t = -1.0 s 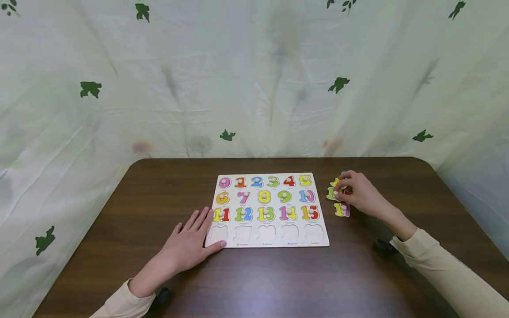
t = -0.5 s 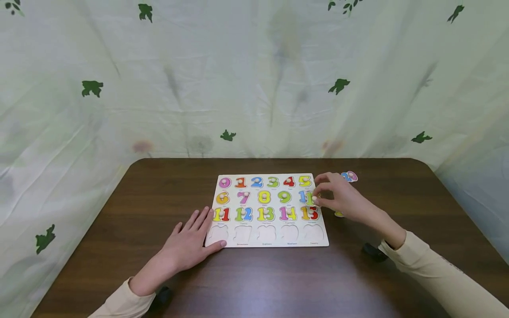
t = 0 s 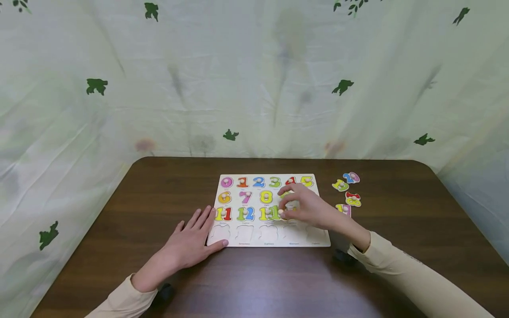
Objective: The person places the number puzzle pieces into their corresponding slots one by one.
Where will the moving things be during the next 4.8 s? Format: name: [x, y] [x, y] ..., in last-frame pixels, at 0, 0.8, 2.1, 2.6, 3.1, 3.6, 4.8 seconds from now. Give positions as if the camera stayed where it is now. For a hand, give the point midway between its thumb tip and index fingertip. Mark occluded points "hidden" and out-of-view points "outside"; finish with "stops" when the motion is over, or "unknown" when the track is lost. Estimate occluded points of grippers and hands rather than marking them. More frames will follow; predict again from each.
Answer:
green and orange number 16 piece: [279, 213] [234, 227] [221, 233] stops
yellow and pink number 17 piece: [344, 210] [344, 210] [344, 210] [344, 210] [344, 210] [344, 211] [307, 214]
right hand: [274, 216] [226, 228] [245, 217] [278, 211] [310, 208] [333, 211] [299, 216]

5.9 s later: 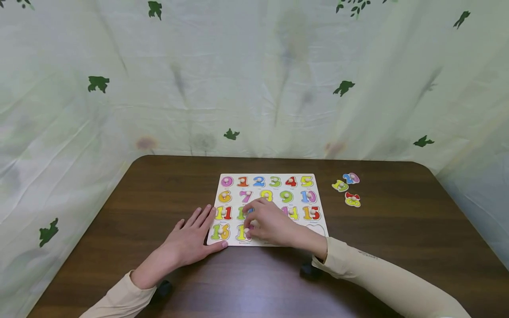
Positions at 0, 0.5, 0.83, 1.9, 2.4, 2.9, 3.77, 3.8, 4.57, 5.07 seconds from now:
red and yellow number 18 piece: [352, 200] [352, 200] [352, 200] [352, 200] [353, 200] [351, 198] [325, 207] [323, 208] [292, 220] [275, 228]
right hand: [239, 232] [243, 227] [264, 218] [340, 195] [347, 200] [345, 198] [319, 208] [318, 208] [286, 220] [269, 227]

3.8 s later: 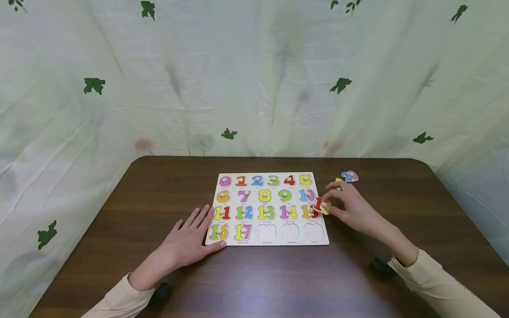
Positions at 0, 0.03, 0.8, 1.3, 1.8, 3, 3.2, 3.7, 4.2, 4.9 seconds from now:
red and yellow number 18 piece: [322, 206] [320, 207] [290, 219] [273, 227] [267, 231] stops
yellow and green number 19 piece: [339, 181] [339, 181] [339, 181] [339, 181] [339, 181] [339, 181] [339, 181] [338, 184] [337, 183] [324, 197]
right hand: [317, 206] [316, 207] [284, 219] [267, 227] [260, 231] [321, 192] [330, 188] [334, 183] [331, 182] [316, 198]

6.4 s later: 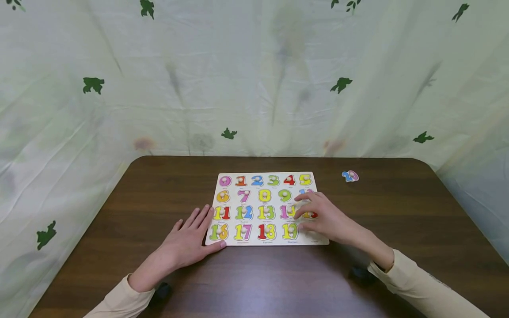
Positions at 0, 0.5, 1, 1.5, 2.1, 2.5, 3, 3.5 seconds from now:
blue and pink number 20 piece: [350, 176] [350, 176] [350, 176] [349, 176] [348, 181] [340, 194] [324, 217] [313, 231]
right hand: [290, 225] [322, 206] [345, 183] [344, 175] [342, 182] [334, 195] [318, 218] [308, 232]

